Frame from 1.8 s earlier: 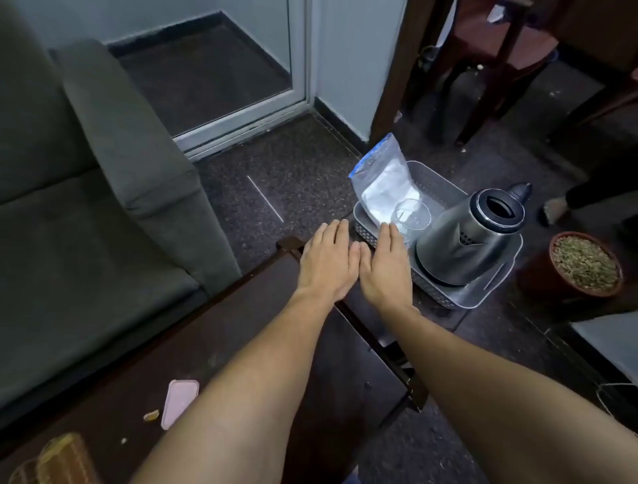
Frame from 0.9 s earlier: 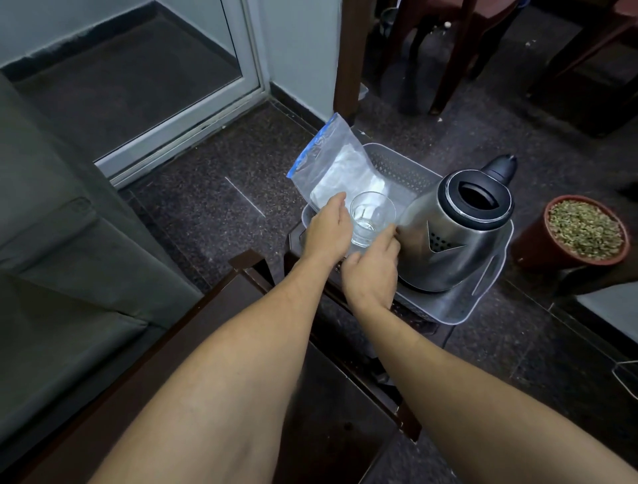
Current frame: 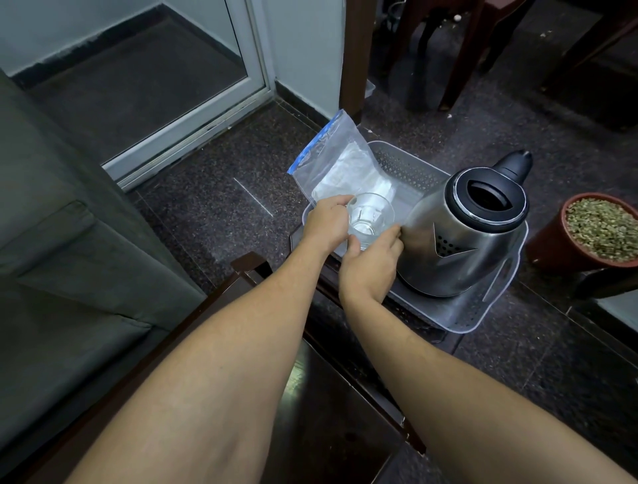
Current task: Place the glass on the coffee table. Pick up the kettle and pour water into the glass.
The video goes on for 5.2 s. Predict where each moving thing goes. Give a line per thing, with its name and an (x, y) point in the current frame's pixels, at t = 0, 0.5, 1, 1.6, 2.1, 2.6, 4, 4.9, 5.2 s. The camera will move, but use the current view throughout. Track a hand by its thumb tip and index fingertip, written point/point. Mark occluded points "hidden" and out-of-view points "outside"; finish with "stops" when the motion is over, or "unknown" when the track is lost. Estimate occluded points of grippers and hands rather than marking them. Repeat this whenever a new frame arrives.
clear drinking glass: (369, 219) (366, 213) (341, 206) (105, 338) outside outside outside stops
left hand: (339, 215)/(358, 202) (338, 215)/(366, 196) (306, 214)/(332, 190) (22, 398)/(47, 347) outside outside outside (482, 309)/(450, 267) (480, 302)/(438, 263)
right hand: (356, 234)/(401, 224) (351, 228)/(388, 220) (326, 224)/(368, 204) (83, 391)/(122, 330) outside outside outside/(159, 441) (579, 243)/(563, 223) (564, 178)/(553, 151)

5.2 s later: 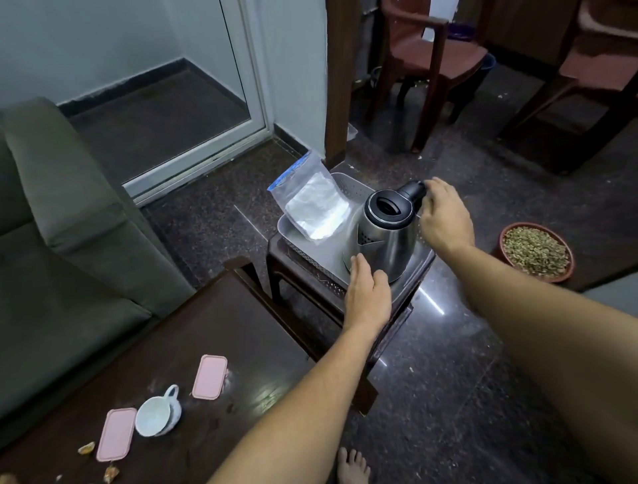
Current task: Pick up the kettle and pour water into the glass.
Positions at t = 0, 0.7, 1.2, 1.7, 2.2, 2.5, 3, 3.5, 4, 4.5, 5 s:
steel kettle with black handle: (385, 236) (381, 233) (373, 240) (374, 239) (374, 238) (367, 222) (264, 215) (16, 310) outside outside outside
left hand: (378, 271)/(360, 250) (381, 259)/(346, 240) (350, 221)/(343, 213) (352, 236)/(355, 218) (348, 232)/(351, 213) (333, 218)/(340, 196) (172, 213)/(193, 183) outside outside outside outside
right hand: (429, 196)/(428, 181) (409, 186)/(408, 186) (399, 207)/(418, 225) (405, 246)/(414, 246) (403, 245)/(407, 245) (398, 233)/(403, 232) (288, 222)/(297, 221) outside outside outside outside

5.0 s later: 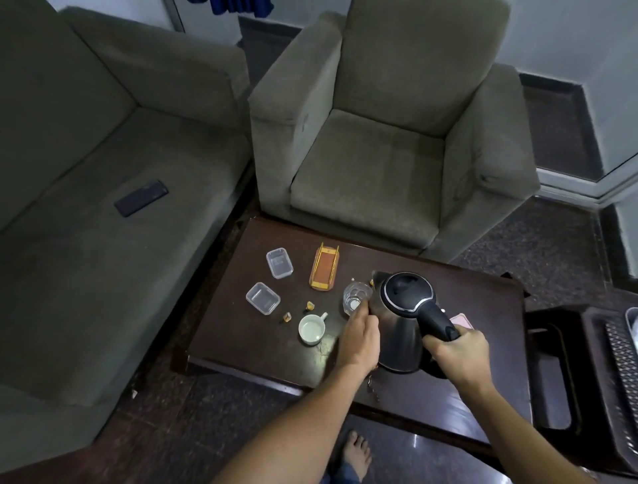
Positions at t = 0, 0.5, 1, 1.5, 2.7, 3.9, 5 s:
steel kettle with black handle: (405, 322) (401, 334) (398, 338) (398, 338) (400, 342) stops
left hand: (371, 319)/(373, 295) (368, 330)/(370, 308) (366, 334)/(371, 321) (366, 332)/(371, 323) (366, 336)/(375, 331) stops
right hand: (431, 343)/(442, 353) (425, 349)/(436, 356) (418, 343)/(427, 353) (412, 334)/(421, 344) (408, 329)/(418, 337) (411, 329)/(422, 334) (412, 329)/(422, 333)

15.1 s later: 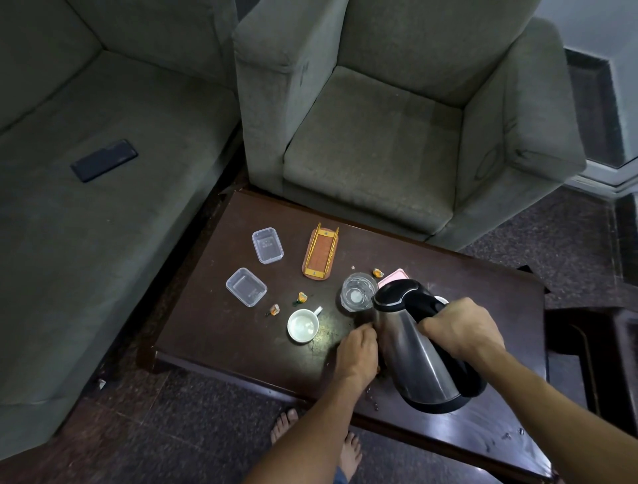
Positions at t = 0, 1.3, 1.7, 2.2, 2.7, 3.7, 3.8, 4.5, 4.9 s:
steel kettle with black handle: (416, 346) (418, 339) (444, 336) (575, 358) outside outside outside outside outside
left hand: (368, 332)/(381, 339) (369, 320)/(384, 318) (398, 290)/(417, 295) (499, 264)/(510, 264) outside outside outside outside outside
right hand: (427, 327)/(438, 332) (445, 336)/(459, 347) (486, 366)/(508, 378) outside outside outside outside outside outside

